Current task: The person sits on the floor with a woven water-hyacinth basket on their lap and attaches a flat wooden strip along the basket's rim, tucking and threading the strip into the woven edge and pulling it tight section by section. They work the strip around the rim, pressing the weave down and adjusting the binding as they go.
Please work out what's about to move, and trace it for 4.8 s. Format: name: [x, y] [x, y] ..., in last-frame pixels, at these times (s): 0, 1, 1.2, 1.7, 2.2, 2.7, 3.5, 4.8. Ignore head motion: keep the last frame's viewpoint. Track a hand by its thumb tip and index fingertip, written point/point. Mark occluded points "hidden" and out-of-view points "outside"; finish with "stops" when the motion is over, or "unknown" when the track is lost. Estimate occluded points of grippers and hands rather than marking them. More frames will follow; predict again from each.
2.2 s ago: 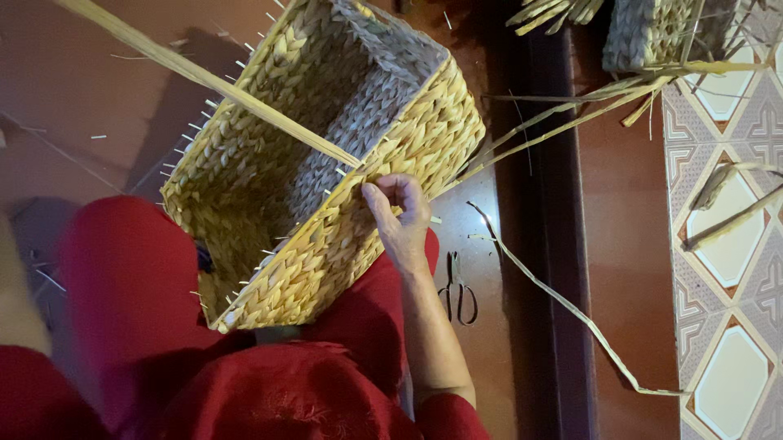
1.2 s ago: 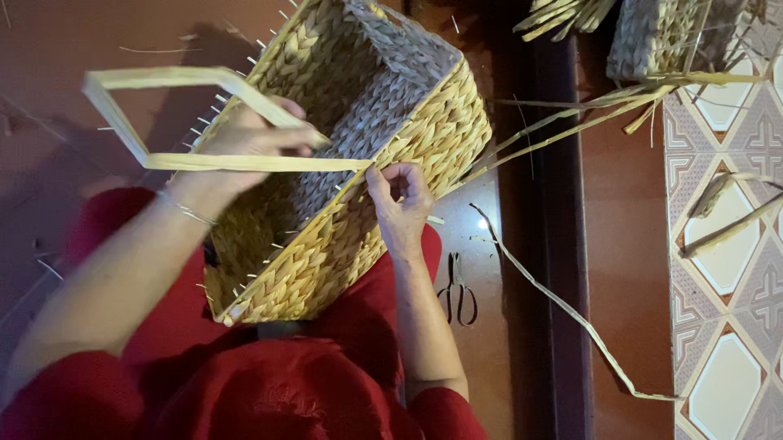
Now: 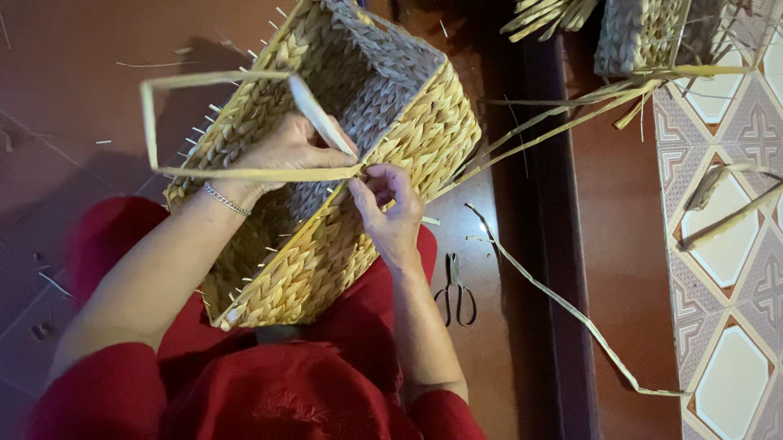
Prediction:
woven water-hyacinth basket: [321, 159] [324, 161] [326, 160] [335, 159] stops
flat pale binding strip: [149, 104] [427, 248] [432, 255] [407, 228] [385, 232] [381, 249] [243, 132] hidden
left hand: [371, 159]/[371, 146] [347, 172]/[356, 164] [350, 165]/[358, 164] [378, 164]/[362, 162] [388, 157]/[371, 166] [368, 196]/[372, 134] [277, 90]/[299, 108] unknown
right hand: [357, 182]/[370, 175] [517, 320]/[518, 326] [521, 327]/[526, 337] [405, 232]/[409, 216] [380, 234]/[392, 254] [378, 261]/[388, 274] [396, 196]/[396, 185] [358, 178]/[374, 186]

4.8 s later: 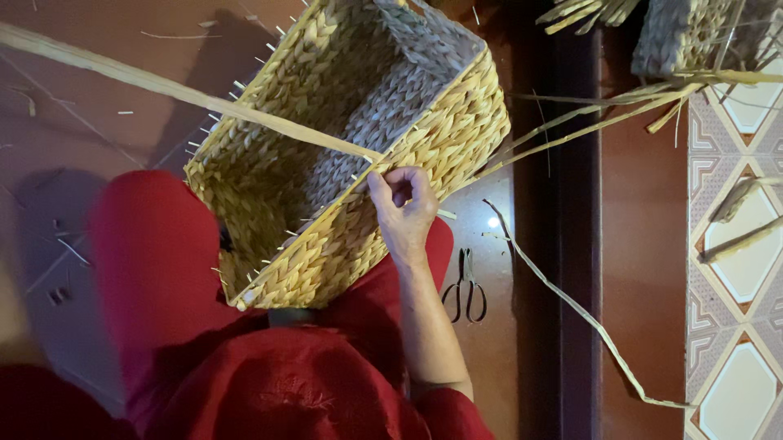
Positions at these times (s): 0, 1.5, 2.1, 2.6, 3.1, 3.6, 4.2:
flat pale binding strip: hidden [215, 31] [211, 48] [356, 153] [424, 263] [398, 228] [385, 222]
right hand: [373, 172]/[389, 181] [373, 173]/[383, 170] [369, 179]/[382, 169] [456, 259]/[462, 263] [494, 339]/[498, 344] [420, 243]/[426, 226] [392, 237]/[387, 257]

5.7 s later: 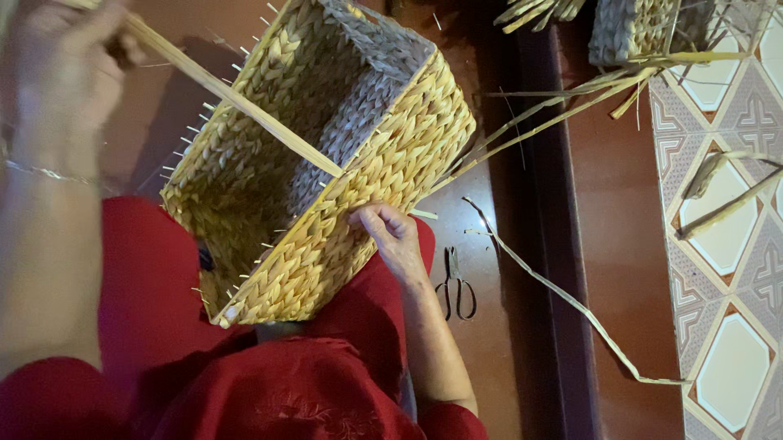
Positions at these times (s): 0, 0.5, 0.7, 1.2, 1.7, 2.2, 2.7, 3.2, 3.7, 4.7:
flat pale binding strip: [214, 86] [198, 85] [192, 84] [176, 83] [221, 92] [208, 58] [225, 68] [235, 98] [400, 237] [367, 215]
right hand: [365, 212]/[354, 218] [355, 201]/[357, 196] [350, 196]/[356, 191] [348, 188]/[356, 195] [345, 181]/[357, 193] [344, 181]/[357, 184] [343, 182]/[357, 182] [354, 190]/[357, 194] [486, 288]/[487, 289] [364, 212]/[382, 225]

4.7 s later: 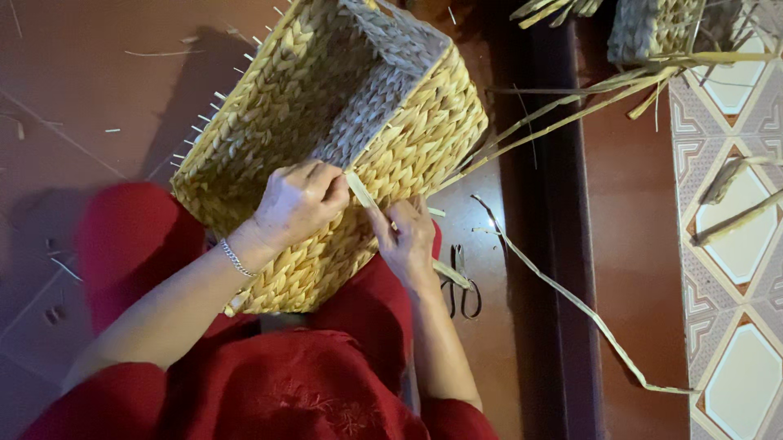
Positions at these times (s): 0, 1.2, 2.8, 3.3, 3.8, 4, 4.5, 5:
woven water-hyacinth basket: [328, 149] [324, 152] [319, 153] [319, 152] [319, 151] [317, 150] [316, 150] [310, 147]
flat pale binding strip: [373, 210] [272, 167] [148, 122] [197, 129] [189, 97] [205, 94] [213, 90] [251, 105]
left hand: [350, 173]/[341, 173] [291, 111]/[306, 127] outside/[33, 17] [316, 169]/[321, 157] [334, 175]/[321, 151] [338, 183]/[333, 159] [335, 176]/[345, 146] [341, 168]/[355, 159]
right hand: [371, 208]/[388, 221] [372, 197]/[372, 193] [337, 187]/[352, 199] [338, 189]/[352, 199] [338, 187]/[352, 199] [339, 188]/[353, 198] [337, 200]/[346, 188] [365, 219]/[372, 222]

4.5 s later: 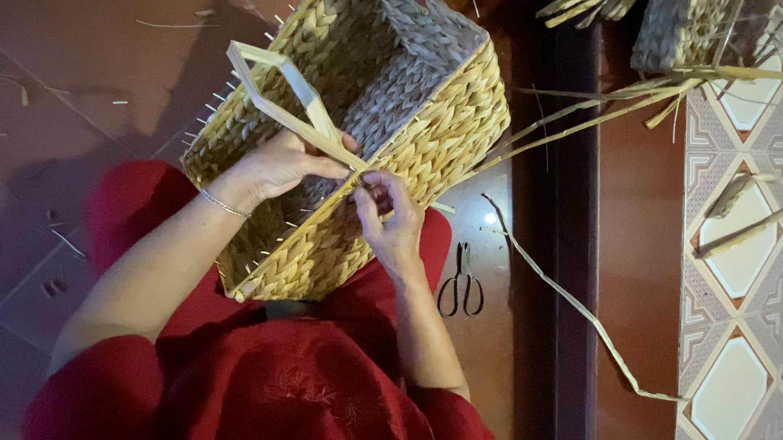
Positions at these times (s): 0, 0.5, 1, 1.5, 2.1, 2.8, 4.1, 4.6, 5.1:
flat pale binding strip: [248, 73] [284, 91] [288, 98] [336, 138] [401, 266] [363, 220] [228, 134] [240, 128] [254, 122]
left hand: [364, 169]/[376, 140] [372, 161]/[385, 153] [370, 159]/[381, 139] [362, 160]/[375, 148] [349, 170]/[361, 162] [356, 194]/[355, 166] [298, 87]/[298, 87] unknown
right hand: [359, 192]/[369, 180] [385, 212]/[392, 216] [359, 187]/[370, 187] [405, 278]/[411, 285] [439, 346]/[445, 344] [364, 229]/[375, 247] [373, 222]/[366, 232] [369, 215]/[367, 212] [363, 181]/[373, 198]

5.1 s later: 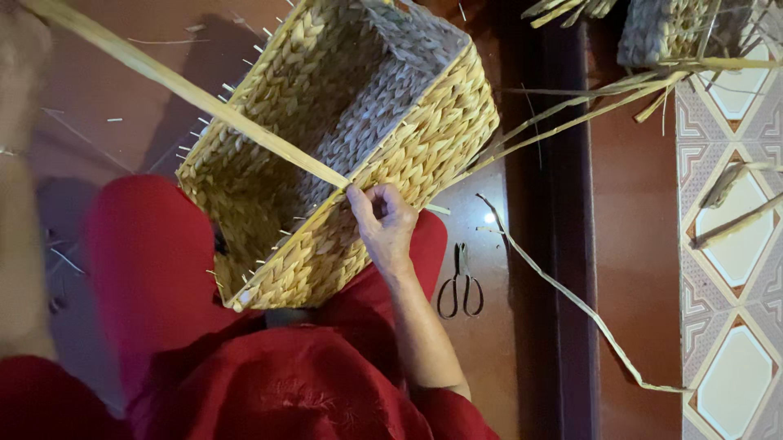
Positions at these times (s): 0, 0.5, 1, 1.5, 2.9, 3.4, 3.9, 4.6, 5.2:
flat pale binding strip: [237, 130] [251, 123] [244, 103] [253, 104] [404, 253] [416, 253] [369, 216] [346, 255] [145, 198]
right hand: [352, 185]/[363, 201] [352, 183]/[363, 200] [352, 185]/[365, 191] [352, 190]/[362, 187] [476, 320]/[474, 318] [469, 310]/[487, 310] [376, 230]/[388, 231] [338, 275]/[352, 282] [353, 195]/[352, 166]

